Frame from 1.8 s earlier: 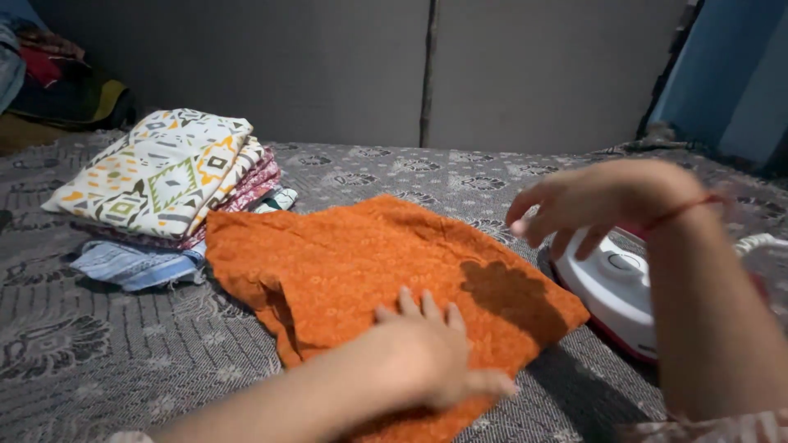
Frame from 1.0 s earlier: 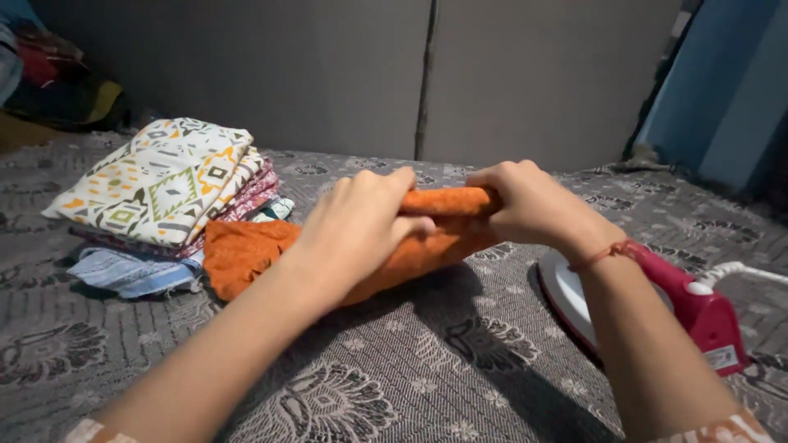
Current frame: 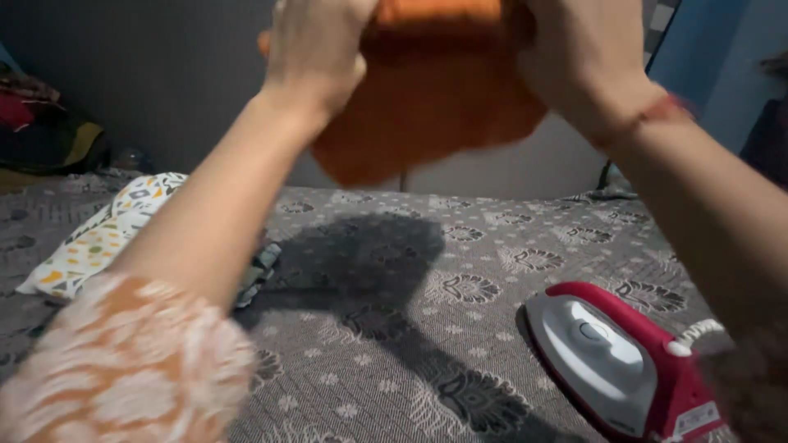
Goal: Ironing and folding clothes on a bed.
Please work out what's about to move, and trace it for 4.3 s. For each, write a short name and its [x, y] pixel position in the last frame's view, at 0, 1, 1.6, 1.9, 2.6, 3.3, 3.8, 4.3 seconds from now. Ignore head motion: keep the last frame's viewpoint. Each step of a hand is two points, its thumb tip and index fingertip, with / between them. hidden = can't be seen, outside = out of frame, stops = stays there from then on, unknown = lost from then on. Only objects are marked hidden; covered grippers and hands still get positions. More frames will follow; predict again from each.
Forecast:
orange patterned garment: [433, 308] [423, 336] [409, 340] [414, 339] [413, 342] [415, 346] [406, 340] [422, 340]

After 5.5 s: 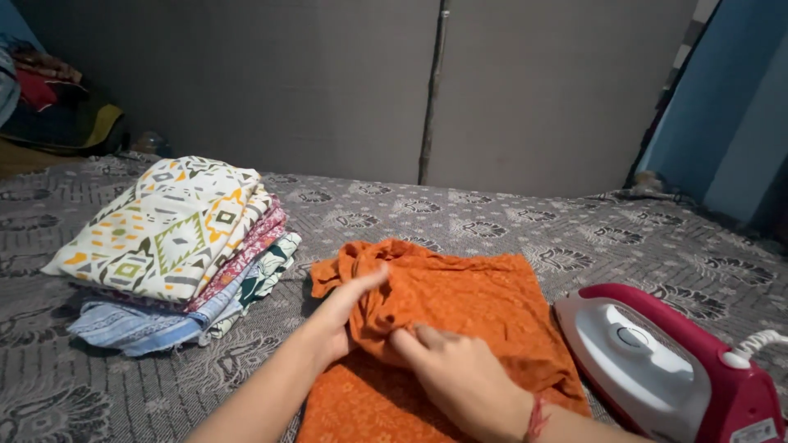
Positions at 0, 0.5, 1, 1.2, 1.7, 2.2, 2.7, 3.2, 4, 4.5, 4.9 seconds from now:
orange patterned garment: [443, 326] [457, 313] [443, 360] [439, 363] [437, 355] [442, 344] [442, 348] [445, 352] [444, 347] [457, 331] [439, 303]
left hand: [377, 265]/[403, 281] [364, 279]/[396, 294] [349, 272]/[387, 275] [353, 279]/[388, 286] [386, 302]/[391, 301] [370, 292]/[383, 291] [368, 294]/[381, 288] [374, 284]/[389, 290] [372, 279]/[387, 277] [356, 202]/[417, 228] [398, 257]/[402, 253]
right hand: [423, 369]/[408, 346] [400, 340]/[408, 318] [372, 298]/[397, 298] [389, 295]/[393, 297] [393, 288]/[397, 298] [452, 246]/[443, 250] [480, 272]/[477, 264] [451, 258]/[430, 239] [473, 412]/[455, 296] [454, 259]/[437, 272] [389, 398]/[377, 324]

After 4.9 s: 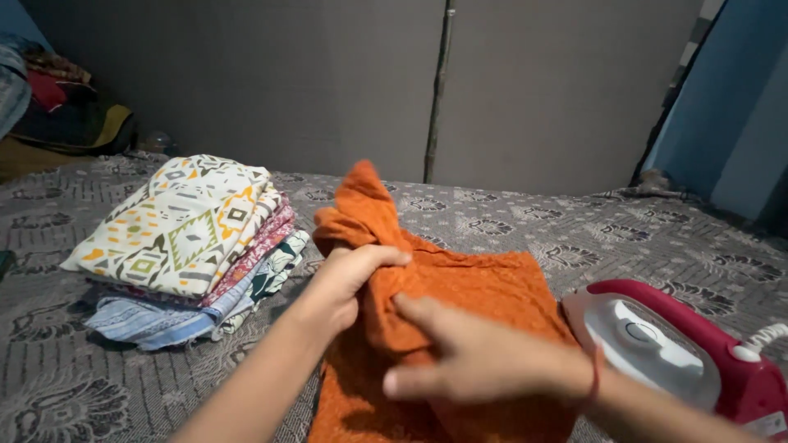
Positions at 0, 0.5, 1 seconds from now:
orange patterned garment: [443, 295] [434, 319] [439, 344]
left hand: [403, 251]/[406, 247] [394, 219]/[410, 211] [371, 310]/[346, 294]
right hand: [396, 386]/[383, 316] [486, 353]/[465, 273] [498, 338]/[500, 295]

